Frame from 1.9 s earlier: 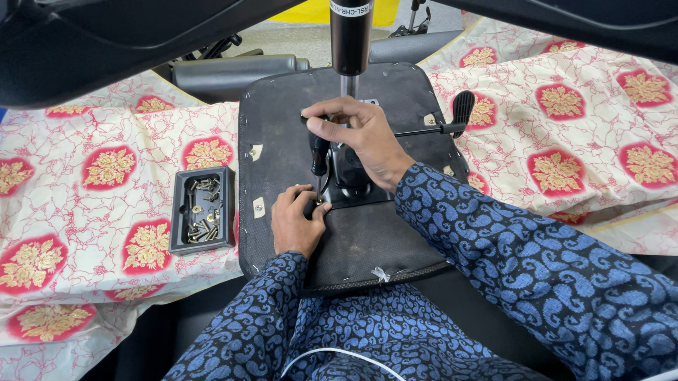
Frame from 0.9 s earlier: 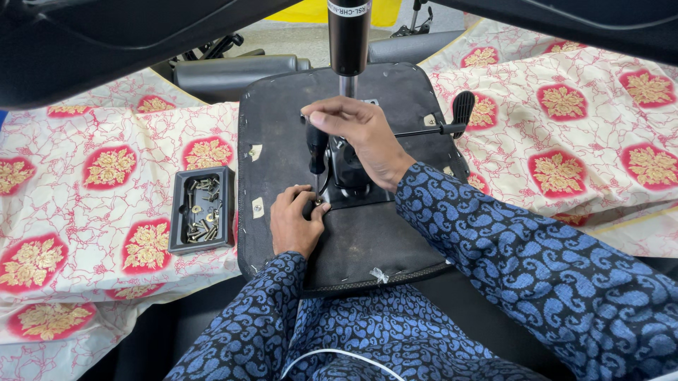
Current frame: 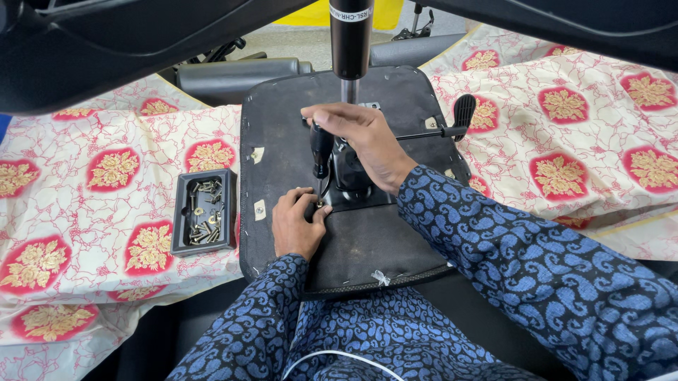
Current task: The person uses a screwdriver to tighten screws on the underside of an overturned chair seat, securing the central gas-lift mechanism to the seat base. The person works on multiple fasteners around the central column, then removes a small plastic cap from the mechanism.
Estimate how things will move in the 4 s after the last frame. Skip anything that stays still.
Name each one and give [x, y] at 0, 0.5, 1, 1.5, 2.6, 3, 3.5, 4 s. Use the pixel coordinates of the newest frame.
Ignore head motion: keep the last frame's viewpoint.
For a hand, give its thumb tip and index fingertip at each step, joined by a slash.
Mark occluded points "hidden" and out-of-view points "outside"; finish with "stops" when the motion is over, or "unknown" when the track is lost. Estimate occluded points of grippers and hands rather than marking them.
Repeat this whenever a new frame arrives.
right hand: [322, 122]/[307, 116] [320, 123]/[308, 117] [315, 124]/[304, 116] [315, 124]/[304, 112] [313, 134]/[307, 114] [319, 126]/[312, 116] [317, 129]/[310, 111] [319, 132]/[315, 107]

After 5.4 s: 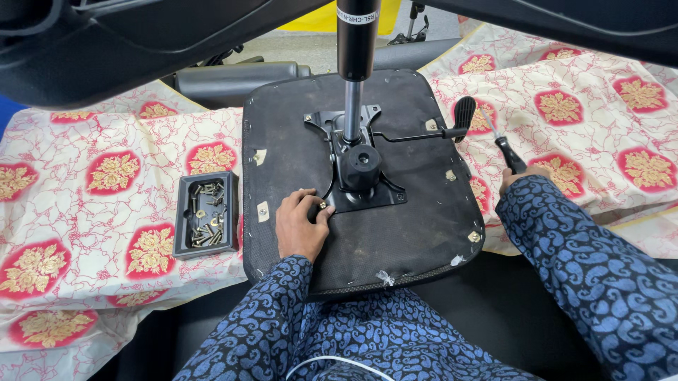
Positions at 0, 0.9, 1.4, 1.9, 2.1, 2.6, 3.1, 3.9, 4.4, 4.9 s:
black-handled screwdriver: [504, 146] [495, 168] stops
left hand: [329, 208]/[320, 205] [330, 210]/[316, 205] [321, 213]/[308, 192] [323, 214]/[313, 195] [322, 217]/[313, 197] [327, 216]/[311, 192] stops
right hand: [532, 162]/[522, 165] [350, 170]/[359, 177] [318, 209]/[322, 202] [321, 214]/[319, 206] [325, 218]/[320, 207] [321, 216]/[312, 206] stops

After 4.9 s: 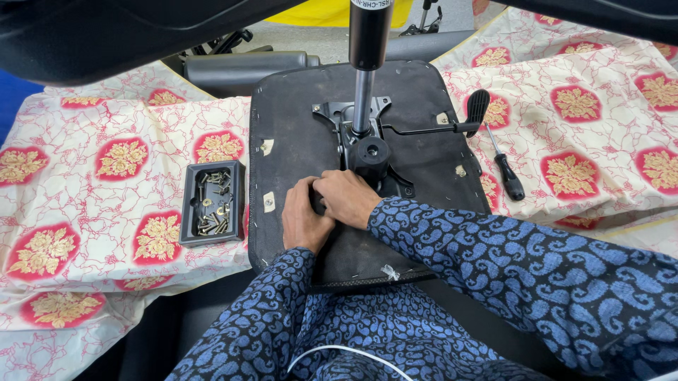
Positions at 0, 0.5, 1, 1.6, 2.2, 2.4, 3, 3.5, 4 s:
left hand: [330, 206]/[316, 180] [330, 206]/[316, 179] [331, 207]/[316, 179] [328, 207]/[316, 178] [330, 206]/[315, 179] [331, 207]/[315, 179] [330, 208]/[317, 179] [331, 205]/[316, 178] [326, 186]/[311, 167]
right hand: [329, 205]/[320, 192] [327, 208]/[321, 194] [328, 206]/[321, 194] [328, 204]/[321, 193] [327, 205]/[322, 196] [327, 207]/[322, 202] [330, 206]/[322, 198] [327, 205]/[320, 194] [322, 169]/[320, 163]

